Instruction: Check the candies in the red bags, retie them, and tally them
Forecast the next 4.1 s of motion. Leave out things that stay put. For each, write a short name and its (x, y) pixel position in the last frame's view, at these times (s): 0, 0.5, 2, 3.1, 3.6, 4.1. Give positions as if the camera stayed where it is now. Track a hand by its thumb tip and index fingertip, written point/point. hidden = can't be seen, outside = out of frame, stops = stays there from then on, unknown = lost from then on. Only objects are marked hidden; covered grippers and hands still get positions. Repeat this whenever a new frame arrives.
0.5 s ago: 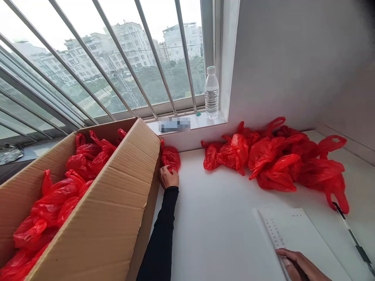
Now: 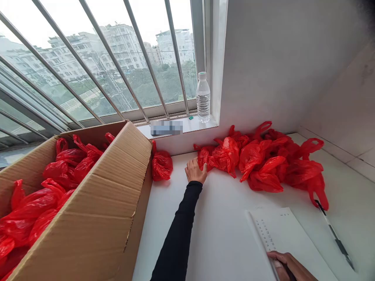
red plastic candy bag: (204, 158) (204, 190) (234, 265) (212, 209) (212, 222) (215, 219)
left hand: (203, 163)/(198, 158) (196, 193)/(193, 188) outside/(185, 254) (212, 217)/(206, 207) (204, 233)/(198, 220) (212, 272)/(203, 257)

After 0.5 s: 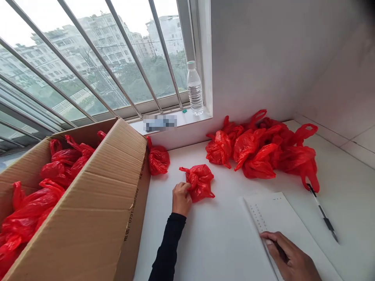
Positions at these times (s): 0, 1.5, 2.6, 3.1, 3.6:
red plastic candy bag: (200, 182) (226, 247) (207, 199) (207, 210) (209, 207)
left hand: (192, 184)/(189, 181) (201, 262)/(180, 240) (206, 205)/(200, 197) (198, 220)/(193, 209) (206, 254)/(198, 242)
right hand: (266, 243)/(262, 238) (240, 206)/(239, 210) (251, 228)/(245, 229) (310, 226)/(303, 218) (337, 228)/(344, 233)

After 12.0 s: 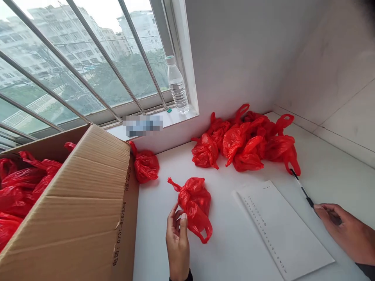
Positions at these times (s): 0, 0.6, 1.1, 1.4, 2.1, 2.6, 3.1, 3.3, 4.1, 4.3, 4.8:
red plastic candy bag: (195, 201) (198, 197) (198, 203) (200, 210) (229, 228) (230, 235) (225, 235) (230, 233) (235, 233) (235, 231) (233, 229)
left hand: (183, 212)/(178, 204) (190, 222)/(181, 212) (199, 227)/(189, 212) (195, 242)/(187, 224) (214, 242)/(227, 221) (199, 251)/(200, 246) (198, 249)/(193, 229) (219, 234)/(220, 216) (206, 248)/(205, 234) (214, 242)/(208, 228) (202, 248)/(206, 262)
right hand: (315, 207)/(321, 212) (317, 204)/(321, 208) (321, 208)/(324, 210) (285, 213)/(284, 211) (225, 211)/(222, 202) (236, 207)/(239, 215) (241, 201)/(236, 204) (241, 210)/(233, 205) (239, 201)/(229, 210) (238, 201)/(227, 209) (245, 188)/(247, 206)

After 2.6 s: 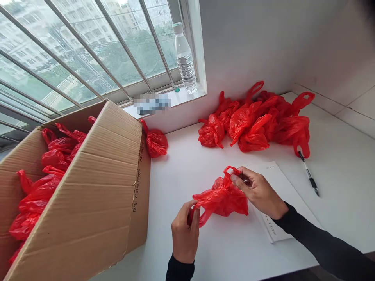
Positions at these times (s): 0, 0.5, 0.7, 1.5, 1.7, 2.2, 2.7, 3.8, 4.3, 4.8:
red plastic candy bag: (224, 198) (220, 197) (224, 195) (229, 197) (229, 196) (227, 193) (230, 200) (217, 213) (227, 227) (225, 219)
left hand: (197, 208)/(198, 205) (196, 205)/(193, 191) (215, 197)/(217, 184) (203, 206)/(203, 197) (210, 204)/(207, 193) (199, 205)/(202, 215) (222, 206)/(227, 190) (203, 206)/(202, 195) (205, 216)/(208, 215) (189, 218)/(191, 215)
right hand: (232, 175)/(234, 184) (237, 171)/(233, 174) (235, 177)/(229, 174) (235, 171)/(226, 179) (234, 171)/(224, 178) (242, 161)/(242, 176) (231, 175)/(233, 192) (234, 194)/(232, 198) (244, 201)/(244, 205) (257, 190)/(256, 190)

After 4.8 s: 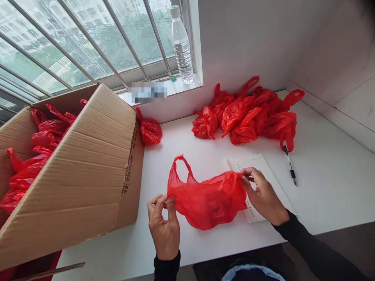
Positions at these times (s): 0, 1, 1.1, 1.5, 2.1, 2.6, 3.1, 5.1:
red plastic candy bag: (207, 201) (204, 206) (204, 207) (205, 209) (203, 207) (203, 208) (201, 208) (206, 210)
left hand: (173, 198)/(176, 197) (182, 205)/(176, 194) (186, 206)/(179, 195) (171, 208)/(178, 207) (180, 206)/(187, 203) (180, 207)/(186, 206) (179, 209)/(186, 205) unknown
right hand: (238, 177)/(238, 178) (218, 201)/(218, 198) (219, 200)/(219, 201) (220, 200)/(216, 198) (220, 208)/(218, 204) (216, 206)/(217, 206) (210, 199)/(215, 205) (214, 221)/(216, 217)

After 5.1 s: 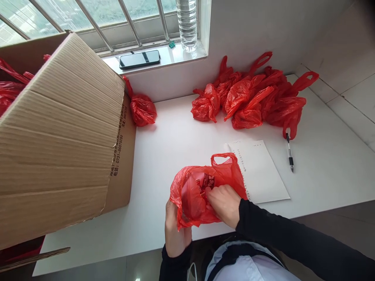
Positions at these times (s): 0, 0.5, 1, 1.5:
red plastic candy bag: (202, 194) (204, 193) (213, 189) (208, 187)
right hand: (209, 204)/(211, 201) (223, 190)/(222, 193) (228, 187)/(225, 182) (220, 177)/(218, 179)

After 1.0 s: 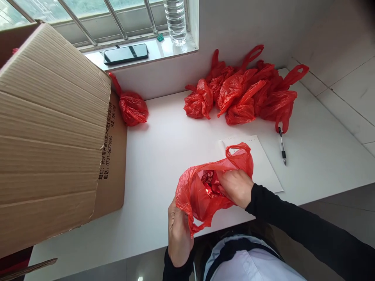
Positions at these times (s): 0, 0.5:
left hand: (182, 200)/(186, 210) (183, 199)/(190, 204)
right hand: (223, 184)/(221, 179) (216, 174)/(214, 177)

